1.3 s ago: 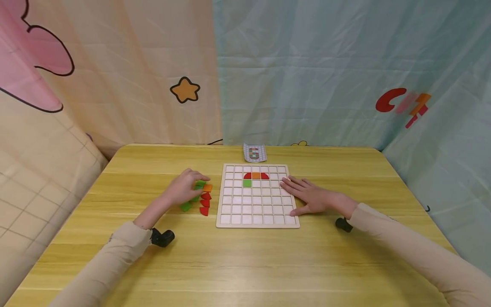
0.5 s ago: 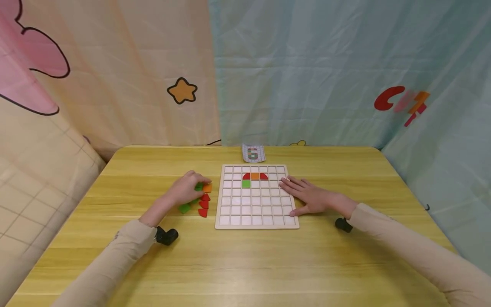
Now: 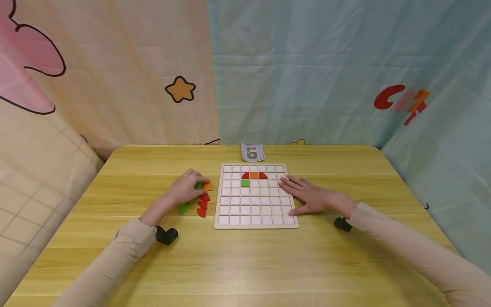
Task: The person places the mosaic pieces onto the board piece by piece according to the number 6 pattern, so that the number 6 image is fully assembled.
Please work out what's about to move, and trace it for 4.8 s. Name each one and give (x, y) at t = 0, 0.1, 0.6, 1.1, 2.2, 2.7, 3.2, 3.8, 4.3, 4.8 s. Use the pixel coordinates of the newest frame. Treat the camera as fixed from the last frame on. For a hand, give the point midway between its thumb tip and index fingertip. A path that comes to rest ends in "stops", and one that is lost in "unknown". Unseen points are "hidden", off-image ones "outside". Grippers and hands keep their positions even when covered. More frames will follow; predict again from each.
orange square tile: (208, 187) (208, 187) (209, 187) (211, 184) (239, 186) (244, 190) stops
left hand: (204, 188) (205, 188) (205, 189) (208, 186) (237, 188) (242, 191) (242, 191) (242, 193) (239, 190) (221, 182)

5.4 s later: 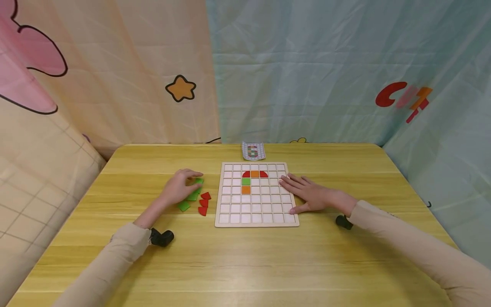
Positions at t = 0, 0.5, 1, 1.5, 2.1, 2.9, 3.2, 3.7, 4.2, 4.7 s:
green square tile: (199, 182) (199, 182) (198, 180) (199, 180) (200, 179) (210, 178) (217, 180) (233, 182) (247, 186) (254, 187)
left hand: (199, 180) (196, 179) (194, 180) (196, 181) (197, 180) (209, 180) (216, 182) (232, 185) (247, 188) (254, 189)

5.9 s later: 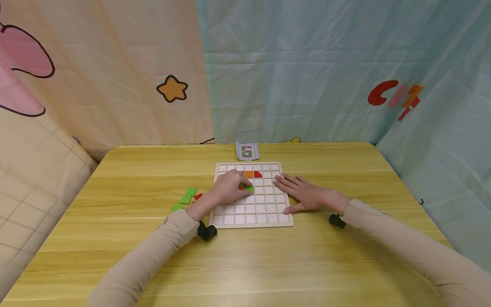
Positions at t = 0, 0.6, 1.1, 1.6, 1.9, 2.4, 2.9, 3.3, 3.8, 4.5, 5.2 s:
red quarter-circle tile: (198, 196) (198, 196) (198, 196) (198, 196) (198, 196) (198, 196) (200, 197) (201, 196) (202, 195) (204, 194) (237, 185)
left hand: (250, 191) (247, 189) (228, 184) (208, 189) (203, 195) (204, 193) (201, 192) (198, 196) (198, 196) (202, 196) (235, 188)

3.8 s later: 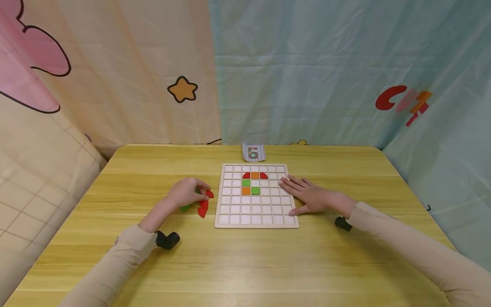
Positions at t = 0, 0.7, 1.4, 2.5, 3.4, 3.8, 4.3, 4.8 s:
red quarter-circle tile: (209, 194) (212, 193) (244, 185) (267, 191) stops
left hand: (205, 195) (209, 195) (241, 188) (265, 192) stops

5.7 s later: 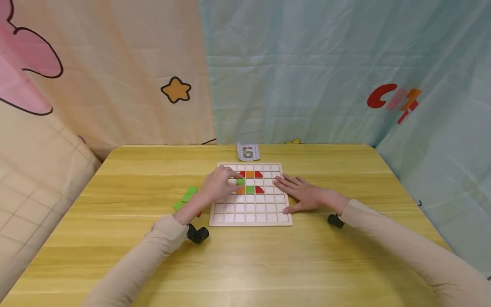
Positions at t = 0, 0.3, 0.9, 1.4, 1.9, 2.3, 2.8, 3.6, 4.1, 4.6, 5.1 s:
green square tile: (192, 191) (192, 191) (192, 189) (193, 189) (194, 188) (195, 189) (196, 188) (221, 186) (238, 189) (254, 194) (259, 197)
left hand: (239, 184) (225, 183) (198, 187) (193, 189) (192, 189) (191, 190) (192, 190) (219, 188) (235, 192) (251, 197) (257, 199)

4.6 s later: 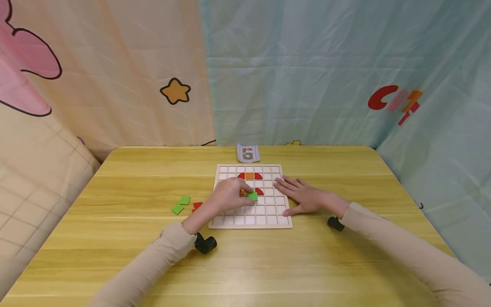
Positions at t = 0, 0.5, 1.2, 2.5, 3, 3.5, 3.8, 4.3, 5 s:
left hand: (251, 199) (256, 201) (258, 201) (238, 194) (216, 195) (200, 203) (196, 205) (200, 203) (201, 204)

